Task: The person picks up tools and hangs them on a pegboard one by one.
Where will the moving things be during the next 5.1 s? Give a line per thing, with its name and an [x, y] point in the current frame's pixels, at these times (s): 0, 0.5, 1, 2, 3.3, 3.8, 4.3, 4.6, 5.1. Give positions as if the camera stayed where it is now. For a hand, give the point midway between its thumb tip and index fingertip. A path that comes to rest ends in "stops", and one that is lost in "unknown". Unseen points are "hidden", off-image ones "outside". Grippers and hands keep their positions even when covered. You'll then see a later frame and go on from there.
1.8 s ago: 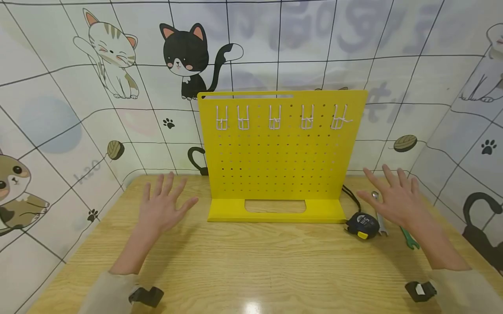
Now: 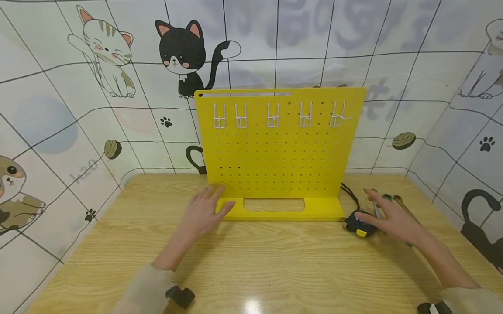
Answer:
black tape measure with strap: [361, 224] [361, 224] [362, 222] [365, 228] [365, 234] [364, 239] stops
left hand: [232, 194] [244, 196] [261, 198] [297, 202] [341, 211] [353, 215] [354, 208] [356, 205] [353, 198]
right hand: [366, 201] [365, 213] [361, 223] [362, 231] [363, 235] [362, 240] stops

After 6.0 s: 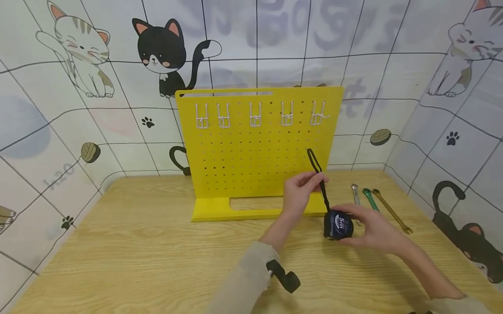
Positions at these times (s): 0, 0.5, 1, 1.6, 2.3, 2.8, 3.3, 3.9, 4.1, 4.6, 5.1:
black tape measure with strap: [339, 224] [335, 217] [332, 208] [330, 196] [326, 188] [322, 185] [318, 183] [313, 184] [311, 183] [310, 183] [306, 183]
left hand: [328, 175] [326, 169] [330, 160] [337, 149] [338, 142] [328, 140] [321, 140] [319, 146] [317, 148] [316, 151] [312, 152]
right hand: [337, 226] [334, 218] [333, 209] [331, 197] [327, 187] [324, 185] [320, 183] [315, 184] [314, 184] [314, 183] [317, 178]

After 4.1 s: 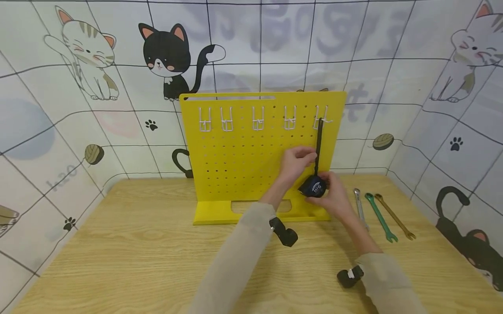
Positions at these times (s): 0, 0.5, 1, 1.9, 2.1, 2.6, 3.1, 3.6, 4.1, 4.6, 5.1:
left hand: [320, 152] [319, 154] [314, 156] [309, 163] [306, 168] [303, 181] [305, 191] [312, 197] [321, 202] [331, 207] [342, 216]
right hand: [316, 188] [316, 186] [319, 182] [329, 180] [333, 182] [349, 191] [365, 201] [367, 216] [365, 226] [367, 232] [369, 236]

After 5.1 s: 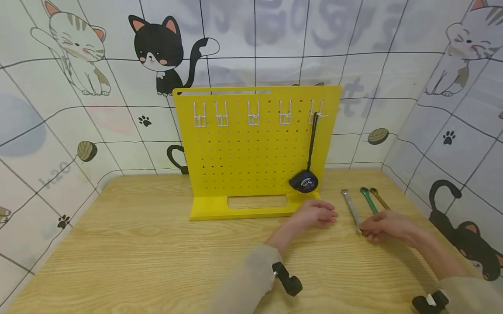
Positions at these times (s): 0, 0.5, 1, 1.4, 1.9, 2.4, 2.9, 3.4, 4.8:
silver wrench: [352, 211] [349, 220] [348, 216] [349, 210] [343, 194] [336, 191] [321, 184] [307, 177] [288, 149]
left hand: [338, 211] [346, 215] [354, 214] [357, 207] [351, 192] [344, 185] [330, 181] [315, 174] [295, 148]
right hand: [364, 230] [363, 236] [363, 239] [358, 237] [348, 222] [342, 215] [329, 210] [315, 202] [291, 176]

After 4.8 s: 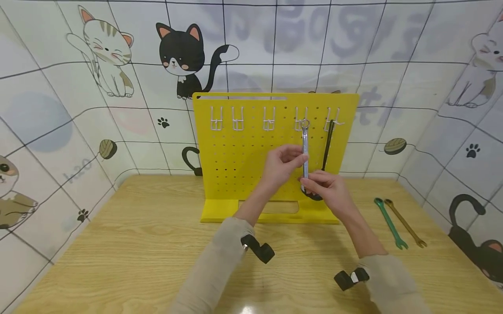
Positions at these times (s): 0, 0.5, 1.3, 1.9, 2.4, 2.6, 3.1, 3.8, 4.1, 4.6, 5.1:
silver wrench: [305, 154] [301, 153] [298, 149] stops
left hand: [310, 154] [306, 153] [302, 149] [301, 149] [298, 151] [295, 152] [288, 155] [283, 166] [282, 175] [287, 191] [297, 200]
right hand: [305, 182] [301, 180] [296, 171] [299, 170] [299, 170] [299, 170] [301, 168] [312, 174] [321, 180] [332, 189] [348, 201]

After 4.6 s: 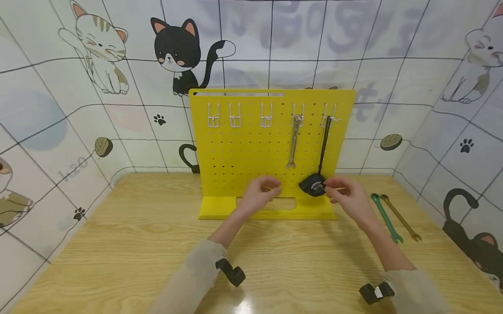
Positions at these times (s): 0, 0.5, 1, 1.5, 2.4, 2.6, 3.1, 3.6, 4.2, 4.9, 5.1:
green wrench: [387, 219] [387, 219] [387, 219] [387, 219] [387, 222] [386, 223] [383, 226] [372, 229] [369, 226] [363, 216] [357, 212]
left hand: [284, 187] [295, 197] [302, 197] [311, 201] [330, 207] [335, 210] [349, 219] [362, 221] [368, 223] [369, 213] [366, 208]
right hand: [329, 185] [345, 196] [371, 208] [393, 222] [395, 238] unknown

